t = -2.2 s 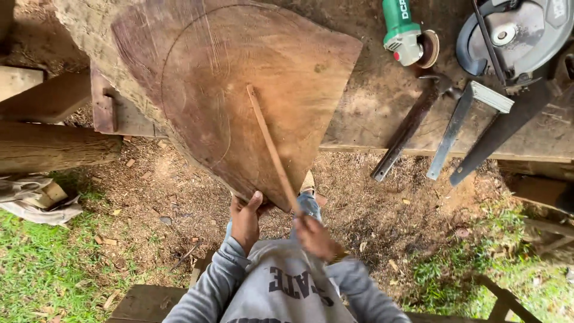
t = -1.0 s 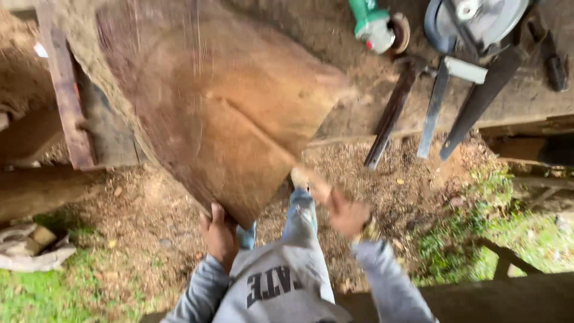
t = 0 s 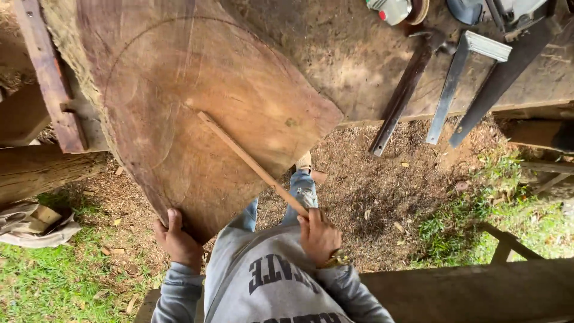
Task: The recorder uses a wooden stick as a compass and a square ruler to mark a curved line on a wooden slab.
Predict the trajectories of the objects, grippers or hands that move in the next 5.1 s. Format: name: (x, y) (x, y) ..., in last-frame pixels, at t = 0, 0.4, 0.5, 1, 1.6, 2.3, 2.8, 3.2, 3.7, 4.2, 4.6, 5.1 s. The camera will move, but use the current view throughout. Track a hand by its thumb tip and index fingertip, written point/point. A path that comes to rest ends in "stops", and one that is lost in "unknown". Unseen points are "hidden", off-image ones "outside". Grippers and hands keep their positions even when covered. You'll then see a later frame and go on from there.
thin wooden stick: (262, 173) (265, 165) (257, 164) (251, 178) (307, 114) (313, 108) (285, 114) (269, 169) (276, 152) (270, 130) (282, 139) (280, 136)
triangular wooden slab: (190, 106) (184, 107) (178, 101) (183, 107) (220, 123) (228, 115) (203, 122) (198, 117) (194, 111) (181, 90) (201, 87) (201, 81)
left hand: (172, 211)/(171, 208) (172, 210)/(168, 204) (172, 211)/(170, 206) (174, 211)/(171, 207) (177, 208)/(175, 203) (178, 202)/(175, 200) (169, 213)/(169, 216) (163, 207)/(162, 206) (173, 205)/(173, 205) (194, 198)/(189, 196) (208, 193)/(204, 194) (216, 190)/(204, 192)
right hand: (309, 211)/(315, 214) (313, 198)/(323, 197) (300, 206)/(310, 205) (286, 229)/(299, 223) (359, 106)/(365, 98) (364, 99)/(365, 93) (338, 99)/(343, 92) (318, 198)/(324, 201) (327, 180)/(332, 180) (322, 164)/(326, 163) (322, 182)/(331, 182) (320, 183)/(328, 181)

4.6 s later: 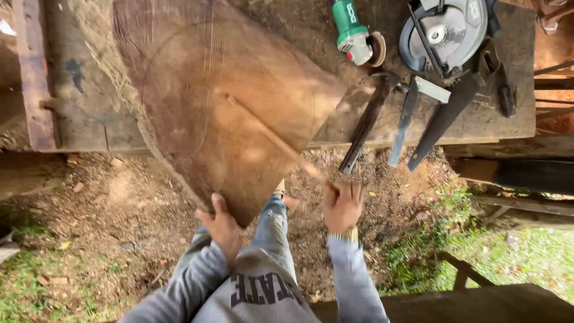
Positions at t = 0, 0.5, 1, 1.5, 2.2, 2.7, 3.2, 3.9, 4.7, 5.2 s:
thin wooden stick: (287, 149) (286, 146) (259, 167) (249, 163) (222, 167) (210, 159) (210, 161) (205, 179) (204, 161) (231, 168)
triangular wooden slab: (218, 94) (218, 89) (224, 82) (241, 75) (227, 81) (252, 91) (264, 107) (254, 118) (256, 97) (259, 92)
left hand: (213, 195)/(204, 199) (221, 193)/(203, 198) (250, 216)/(257, 227) (250, 227)/(256, 242) (210, 230)/(214, 242) (181, 213)/(180, 214) (164, 205)/(162, 203) (166, 220)/(158, 219) (162, 209)/(155, 209) (197, 230)/(191, 229)
right hand: (322, 190)/(331, 191) (321, 192)/(329, 190) (285, 201)/(287, 195) (284, 179)/(277, 191) (274, 182)/(270, 195) (285, 190)/(283, 194) (280, 196)/(285, 185) (286, 205)/(285, 199) (275, 194)/(274, 187) (273, 192)/(274, 185)

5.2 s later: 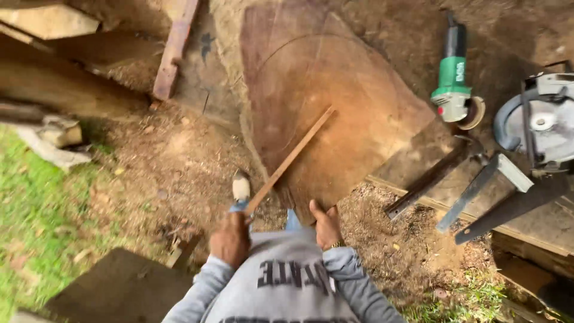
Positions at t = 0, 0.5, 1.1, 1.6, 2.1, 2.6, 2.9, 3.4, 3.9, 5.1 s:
thin wooden stick: (280, 171) (278, 179) (250, 164) (252, 144) (247, 148) (350, 192) (350, 192) (354, 145) hidden (348, 133)
triangular wooden slab: (323, 104) (299, 111) (300, 115) (305, 100) (324, 124) stops
dark claw hammer: (433, 176) (433, 176) (433, 176) (433, 176) (421, 113) (482, 217) (571, 199) outside outside (567, 51)
left hand: (233, 219)/(228, 216) (246, 229)/(237, 232) (209, 195)/(200, 192) (214, 179)/(203, 174) (248, 178)/(226, 162) (431, 234)/(448, 222) (424, 214)/(424, 205) (409, 95)/(400, 97) (431, 85)/(418, 86) (440, 123)/(424, 117)
right hand: (312, 204)/(314, 198) (305, 203)/(302, 198) (315, 208)/(315, 201) (321, 204)/(317, 203) (385, 159)/(378, 163) (428, 266)/(426, 268) (474, 232)/(453, 226) (353, 141)/(352, 126) (348, 138)/(345, 127) (352, 126)/(351, 126)

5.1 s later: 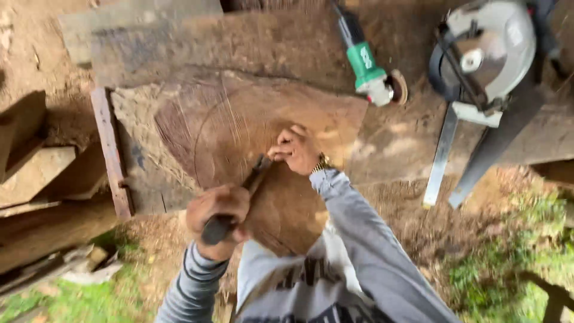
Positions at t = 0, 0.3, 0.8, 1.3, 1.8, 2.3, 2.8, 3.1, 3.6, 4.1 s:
thin wooden stick: (257, 179) hidden hidden hidden hidden (278, 157) (232, 209) (231, 222) (242, 195) hidden
dark claw hammer: (235, 202) (243, 155) (272, 130) (268, 135) (282, 185) (269, 188) (194, 205) (176, 270) (172, 237) (264, 131)
left hand: (246, 224)/(238, 213) (274, 148)/(262, 152) (299, 115)/(287, 123) (292, 130)/(281, 135) (305, 198)/(288, 185) (293, 209)/(277, 198) (213, 161)/(207, 167) (194, 220)/(191, 235) (202, 221)/(208, 216) (284, 142)/(277, 143)
right hand: (275, 159)/(273, 160) (276, 160)/(276, 152) (281, 156)/(275, 150) (282, 159)/(275, 156) (279, 157)/(278, 155) (275, 158)/(272, 154) (270, 154)/(268, 149) (277, 154)/(272, 149) (266, 161)/(264, 156) (265, 136)/(268, 120)

